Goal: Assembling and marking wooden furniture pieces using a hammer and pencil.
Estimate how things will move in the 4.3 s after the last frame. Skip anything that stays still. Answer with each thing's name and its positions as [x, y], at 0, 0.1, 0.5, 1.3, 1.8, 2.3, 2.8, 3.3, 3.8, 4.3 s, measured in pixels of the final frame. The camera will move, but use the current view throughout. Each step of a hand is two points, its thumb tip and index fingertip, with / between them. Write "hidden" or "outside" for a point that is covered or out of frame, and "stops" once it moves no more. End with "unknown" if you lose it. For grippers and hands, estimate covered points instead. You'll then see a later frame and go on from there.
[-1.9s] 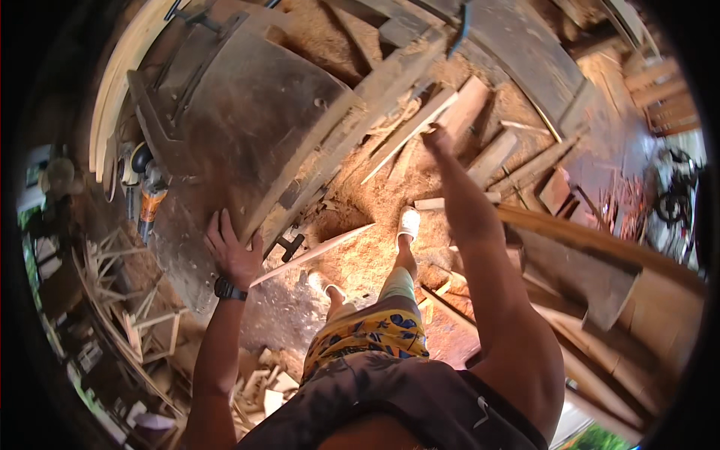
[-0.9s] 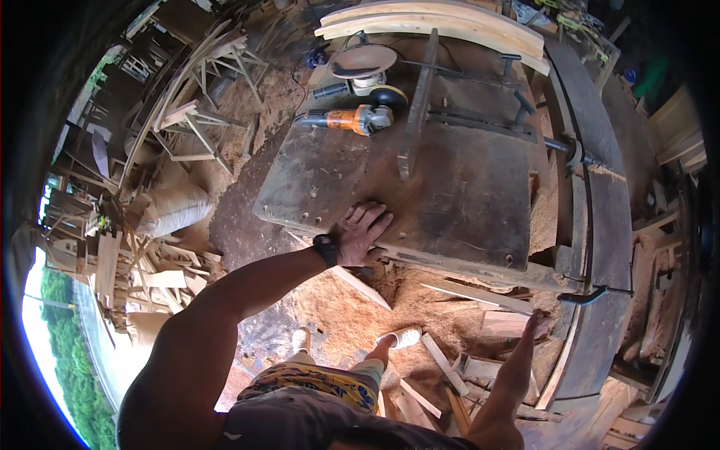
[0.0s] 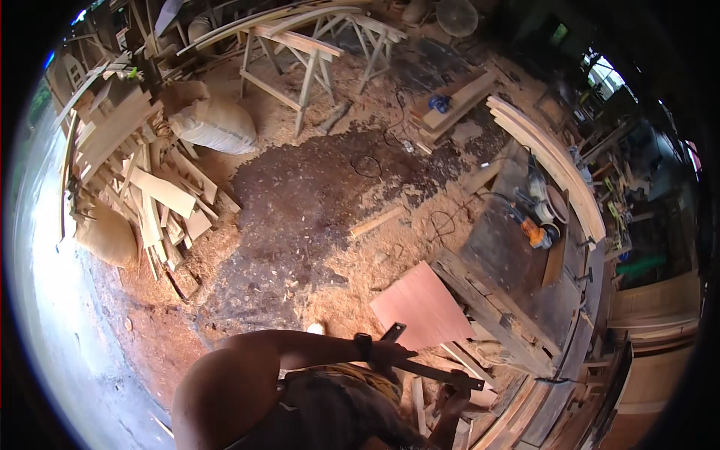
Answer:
metal try square with black handle: [419, 367] [388, 343] [333, 283] [276, 133] [315, 73] [371, 40] [337, 24] [301, 11] [319, 3] [340, 1]
left hand: [393, 378]/[414, 355] [359, 352]/[361, 337] [317, 296]/[308, 289] [282, 119]/[274, 132] [313, 71]/[306, 78] [370, 40]/[363, 44] [343, 20]/[336, 24] [308, 7]/[303, 9] [321, 0]/[317, 2] outside/[339, 1]
right hand: [456, 374]/[454, 370] [438, 348]/[433, 339] [394, 293]/[385, 301] [350, 149]/[355, 156] [368, 191]/[365, 194] [411, 117]/[409, 119] [413, 85]/[414, 88] [382, 59]/[384, 62] [378, 52]/[380, 54] [375, 36]/[378, 39]

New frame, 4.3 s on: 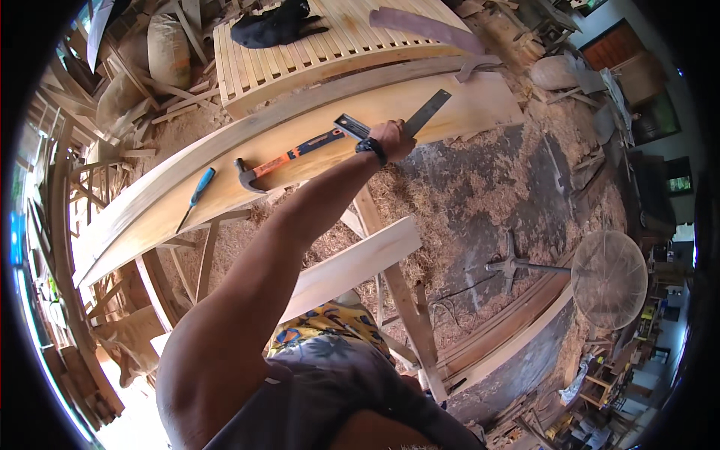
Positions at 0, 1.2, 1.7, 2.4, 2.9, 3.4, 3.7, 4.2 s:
left hand: [414, 137]/[401, 130] [289, 302]/[276, 294] [280, 388]/[297, 382] [319, 416]/[325, 426] [361, 383]/[364, 399] [436, 366]/[434, 381] [476, 333]/[473, 340] [465, 331]/[456, 326]
right hand: [394, 373]/[394, 378] [381, 292]/[385, 285] [297, 380]/[297, 377] [371, 430]/[375, 416] [515, 384]/[515, 375] [619, 305]/[615, 303] [622, 285]/[617, 281] [607, 292]/[607, 288]

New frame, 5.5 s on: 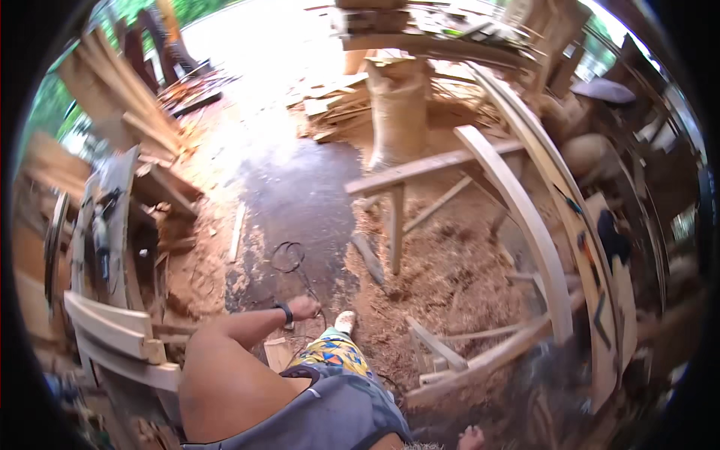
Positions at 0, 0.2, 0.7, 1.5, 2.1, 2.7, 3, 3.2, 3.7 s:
plywood sheet with thin template strips: hidden hidden hidden outside outside outside [358, 0] outside outside
left hand: [319, 308]/[313, 315] [288, 291]/[285, 295] [267, 310]/[266, 320] [269, 141]/[265, 150] [349, 31]/[351, 37] outside outside/[372, 1] outside outside
right hand: [464, 425]/[462, 424] [477, 354]/[481, 349] [399, 251]/[402, 246] [371, 171]/[377, 171] [382, 159]/[388, 162] [407, 166]/[414, 171] [355, 171]/[351, 173] [337, 179]/[332, 179] [356, 164]/[351, 163]

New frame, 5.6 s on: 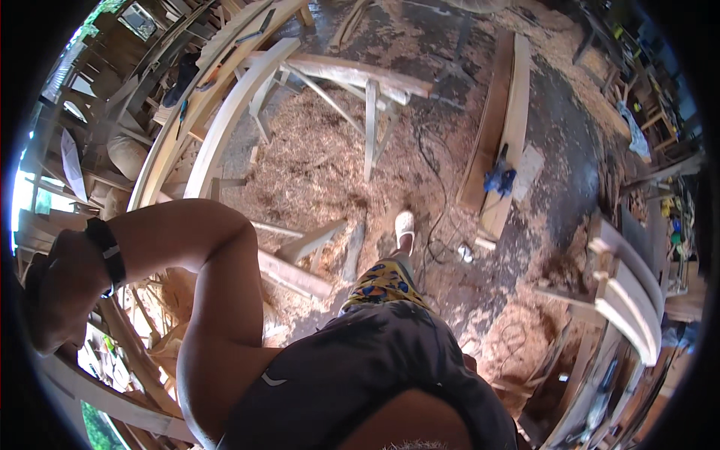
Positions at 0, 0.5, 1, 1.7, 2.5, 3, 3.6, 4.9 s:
plywood sheet with thin template strips: hidden hidden outside outside outside outside [284, 11] [271, 8]
long curved wooden strip: [180, 101] [180, 101] [180, 101] [180, 101] [180, 101] [180, 101] [235, 29] [210, 26]
right hand: [455, 351]/[453, 349] [518, 247]/[516, 246] [528, 141]/[527, 143] [432, 25]/[428, 25] outside outside outside/[261, 4] outside

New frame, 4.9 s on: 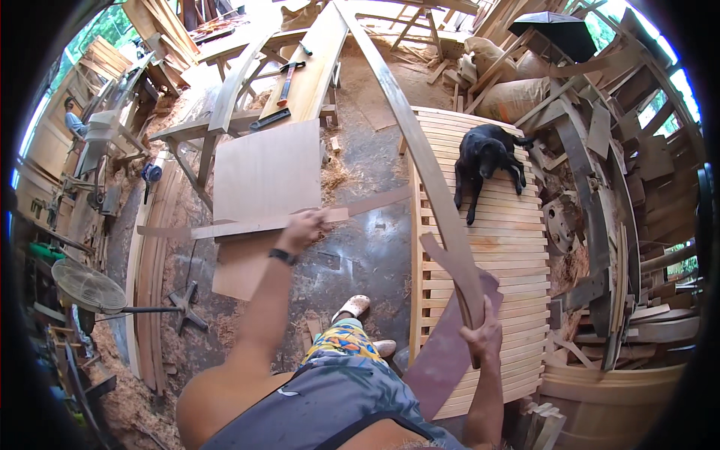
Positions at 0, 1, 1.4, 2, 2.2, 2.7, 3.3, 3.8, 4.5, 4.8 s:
claw hammer with orange and black handle: [287, 83] [287, 83] [287, 83] [287, 83] [287, 83] [287, 83] [287, 83] [287, 83] [275, 63] [242, 125]
long curved wooden strip: [419, 146] [454, 259] [463, 298] [445, 267] [442, 248] [431, 207] [339, 118] stops
left hand: [323, 211]/[327, 212] [448, 305]/[444, 308] [438, 308]/[429, 314] [337, 317]/[328, 314] [314, 333]/[305, 330] [327, 299]/[322, 297] [269, 282]/[271, 283] [272, 279]/[274, 284] [253, 253]/[250, 262] [215, 231]/[202, 258]
right hand: [464, 325]/[487, 293] [428, 439]/[443, 436] [432, 421]/[458, 410] [425, 373]/[437, 376] [430, 373]/[443, 377] [410, 320]/[421, 314] [290, 200]/[293, 193] [293, 99]/[285, 95] [263, 70]/[266, 67] [219, 103]/[231, 110]

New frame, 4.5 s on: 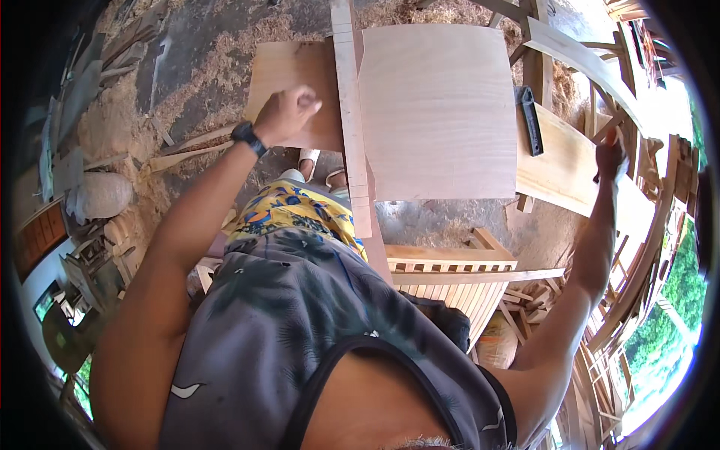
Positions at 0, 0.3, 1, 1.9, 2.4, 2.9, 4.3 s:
claw hammer with orange and black handle: [610, 146] [521, 132] [342, 96] [310, 31] [332, 105] [344, 179] [212, 186]
plywood sheet with thin template strips: [430, 112] [430, 112] [427, 118] [434, 112] [433, 115] [432, 118] [370, 73]
left hand: [319, 98]/[310, 91] [357, 28]/[318, 12] [374, 27]/[347, 25] [360, 22]/[334, 27] [365, 19]/[342, 21] [371, 21]/[346, 19] [246, 97]/[255, 97]
right hand: [604, 127]/[606, 130] [578, 102]/[557, 111] [346, 11]/[353, 39] [291, 4]/[303, 44] [285, 89]/[316, 120] [286, 237]/[317, 235] [216, 202]/[248, 191]

